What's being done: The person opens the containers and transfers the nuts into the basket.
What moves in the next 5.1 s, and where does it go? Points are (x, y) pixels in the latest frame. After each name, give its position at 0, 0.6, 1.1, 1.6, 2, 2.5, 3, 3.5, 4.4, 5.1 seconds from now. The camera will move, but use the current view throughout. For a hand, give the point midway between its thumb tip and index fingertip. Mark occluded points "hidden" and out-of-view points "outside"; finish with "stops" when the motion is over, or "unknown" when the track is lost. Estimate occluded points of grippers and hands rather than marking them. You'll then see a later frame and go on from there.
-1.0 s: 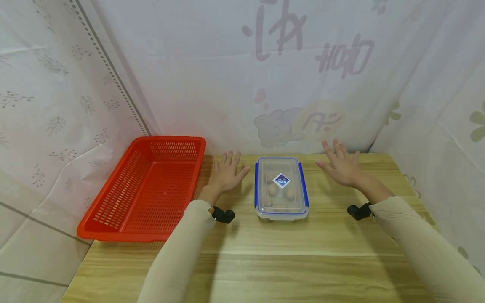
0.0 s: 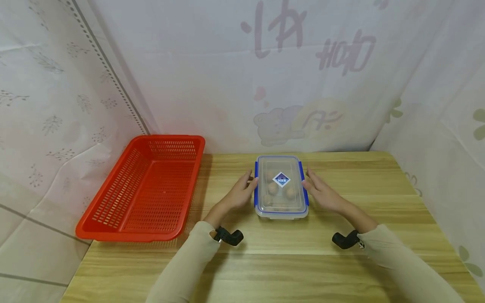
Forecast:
right hand: (301, 174) (297, 171) (297, 172) (298, 174) (301, 178) (303, 172) (290, 170) stops

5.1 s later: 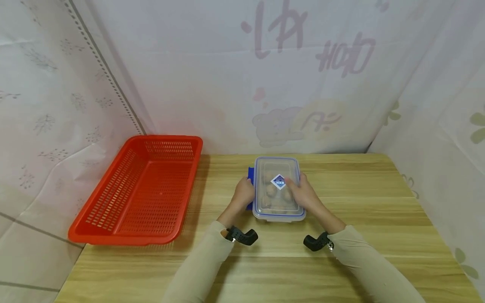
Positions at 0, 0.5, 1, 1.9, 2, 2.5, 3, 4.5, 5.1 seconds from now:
clear plastic lid with blue trim: (278, 187) (278, 186) (279, 187) (279, 186) (279, 186) (279, 185) (280, 182) (285, 150) (294, 161)
left hand: (245, 180) (246, 183) (247, 179) (252, 182) (252, 182) (252, 181) (252, 179) (250, 153) (262, 150)
right hand: (288, 174) (288, 174) (293, 177) (292, 184) (292, 184) (292, 183) (294, 179) (305, 160) (315, 150)

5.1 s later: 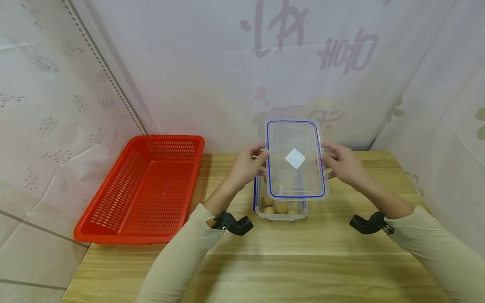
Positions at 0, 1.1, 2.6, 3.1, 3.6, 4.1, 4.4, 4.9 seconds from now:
clear plastic lid with blue trim: (296, 159) (340, 173) (355, 199) (354, 205) stops
left hand: (264, 148) (307, 165) (325, 203) unknown
right hand: (316, 148) (356, 162) (374, 192) (373, 197) (373, 199) (375, 194) (373, 189) (355, 182)

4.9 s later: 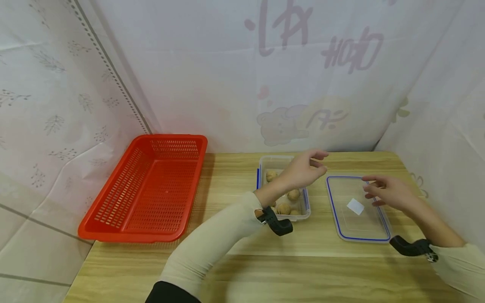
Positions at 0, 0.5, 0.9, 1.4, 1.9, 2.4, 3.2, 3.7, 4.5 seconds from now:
walnut: (293, 194) (293, 194) (293, 194) (293, 194) (293, 194) (295, 192) (294, 189) (295, 177) (274, 146)
left hand: (323, 162) (292, 160) (288, 167) (290, 178) (289, 185) (289, 193) (291, 190) (293, 179) (271, 146)
right hand: (358, 183) (334, 182) (317, 185) (303, 188) stops

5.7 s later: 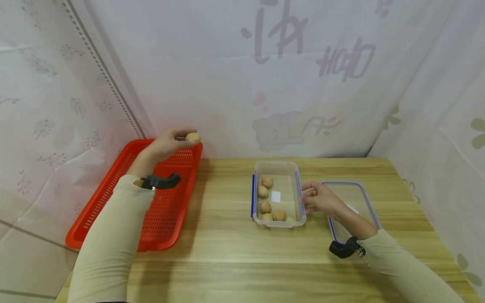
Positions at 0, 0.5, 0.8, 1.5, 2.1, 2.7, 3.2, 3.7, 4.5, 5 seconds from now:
walnut: (193, 138) (184, 149) (182, 157) (185, 166) stops
left hand: (189, 138) (178, 148) (177, 156) (181, 167) (181, 168) (177, 164) (174, 149) (185, 137) (221, 145) (243, 153)

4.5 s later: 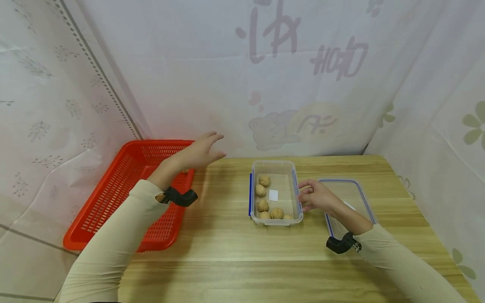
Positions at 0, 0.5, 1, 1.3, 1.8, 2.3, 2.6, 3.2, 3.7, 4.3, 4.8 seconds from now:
walnut: (264, 180) (264, 180) (264, 180) (264, 180) (264, 180) hidden hidden hidden (275, 183) (277, 179) (278, 169)
left hand: (218, 145) (240, 153) (260, 160) (265, 164) (269, 172) (264, 177) (262, 180) (269, 182) (271, 181) (275, 178) (277, 171)

